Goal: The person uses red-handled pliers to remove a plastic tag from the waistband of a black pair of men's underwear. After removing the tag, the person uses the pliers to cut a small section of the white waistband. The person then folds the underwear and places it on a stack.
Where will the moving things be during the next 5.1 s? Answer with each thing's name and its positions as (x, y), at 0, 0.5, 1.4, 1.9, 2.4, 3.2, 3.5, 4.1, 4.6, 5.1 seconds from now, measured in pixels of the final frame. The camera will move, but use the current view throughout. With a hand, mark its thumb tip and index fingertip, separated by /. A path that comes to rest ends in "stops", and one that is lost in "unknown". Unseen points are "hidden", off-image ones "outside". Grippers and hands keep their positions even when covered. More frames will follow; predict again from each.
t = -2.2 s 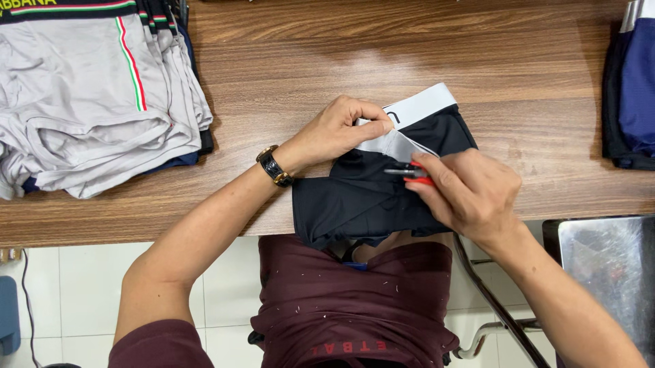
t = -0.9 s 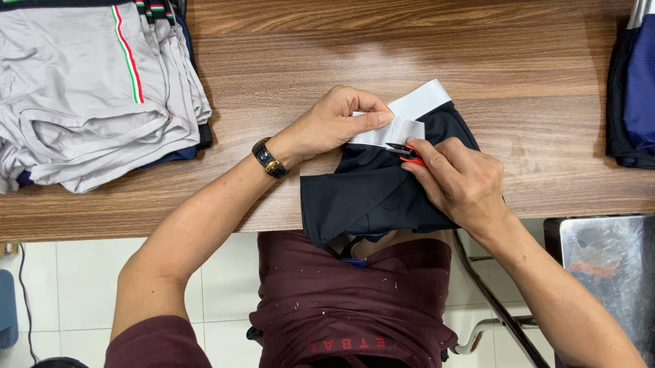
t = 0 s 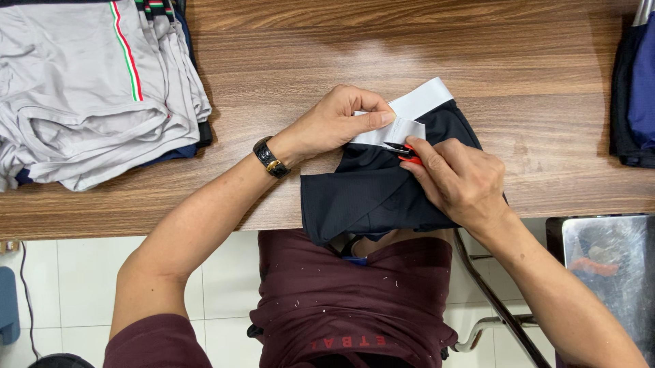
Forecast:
black boxer briefs with white waistband: (390, 171) (389, 171) (390, 171) (390, 170) (393, 170) (410, 168) (402, 108) (377, 117) stops
red-handled thread snips: (406, 153) (404, 154) (405, 153) (407, 154) (475, 125) (491, 100) outside (553, 198) (507, 198) (518, 187)
left hand: (391, 119)/(395, 128) (391, 119)/(393, 129) (390, 118)/(392, 128) (391, 118)/(394, 126) (392, 120)/(394, 127) (351, 156)/(351, 116) (273, 85)/(278, 73) (322, 218)/(320, 193) (312, 212)/(317, 183) (304, 207)/(312, 185)
right hand: (403, 162)/(413, 137) (402, 161)/(410, 138) (402, 163)/(410, 140) (401, 163)/(409, 140) (443, 136)/(447, 124) (450, 101)/(483, 119) (562, 63)/(599, 110) (499, 184)/(512, 177) (470, 194)/(477, 160) (478, 182)/(481, 157)

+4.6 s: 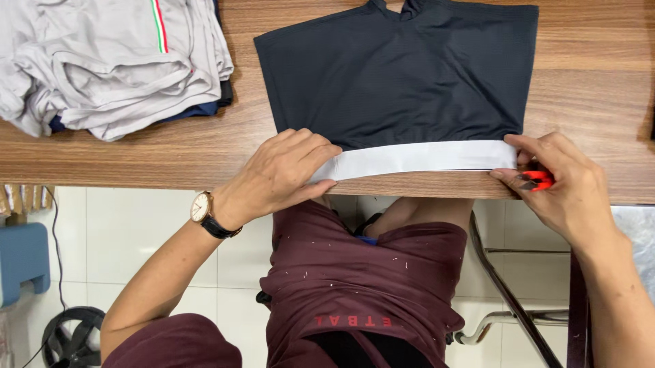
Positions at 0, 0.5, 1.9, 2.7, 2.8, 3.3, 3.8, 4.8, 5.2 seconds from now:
black boxer briefs with white waistband: (401, 87) (401, 85) (400, 83) (410, 116) (408, 121) (397, 129) (398, 133) (392, 107) (412, 100)
red-handled thread snips: (536, 181) (549, 170) (541, 166) (558, 167) (556, 170) (538, 175) (530, 178) (526, 160) (529, 179)
left hand: (329, 184)/(335, 154) (321, 179)/(330, 156) (347, 259)/(361, 212) (404, 268)/(424, 245) (418, 254)/(432, 233) (451, 326)/(478, 303) (364, 238)/(360, 218) (390, 271)/(411, 251) (351, 235)/(364, 210)
right hand: (496, 175)/(506, 140) (505, 163)/(510, 136) (516, 142)/(513, 137) (541, 154)/(529, 144) (540, 157)/(528, 144) (520, 154)/(517, 145) (519, 165)/(521, 147) (514, 144)/(523, 130) (521, 157)/(517, 140)

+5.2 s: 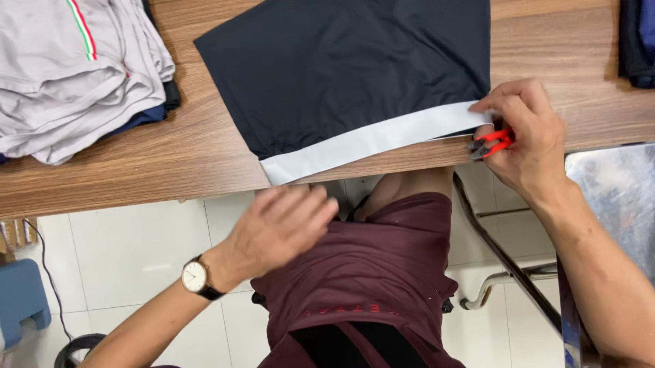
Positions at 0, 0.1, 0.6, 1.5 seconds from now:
black boxer briefs with white waistband: (363, 74) (359, 72) (356, 34) (377, 86)
red-handled thread snips: (492, 143) (494, 147) (519, 144) (574, 135)
left hand: (320, 226)/(327, 197) (303, 201)/(309, 163) (263, 173)/(266, 135) (194, 111)/(207, 93)
right hand: (483, 121)/(476, 103) (481, 127)/(474, 108) (465, 125)/(475, 101) (516, 144)/(537, 138)

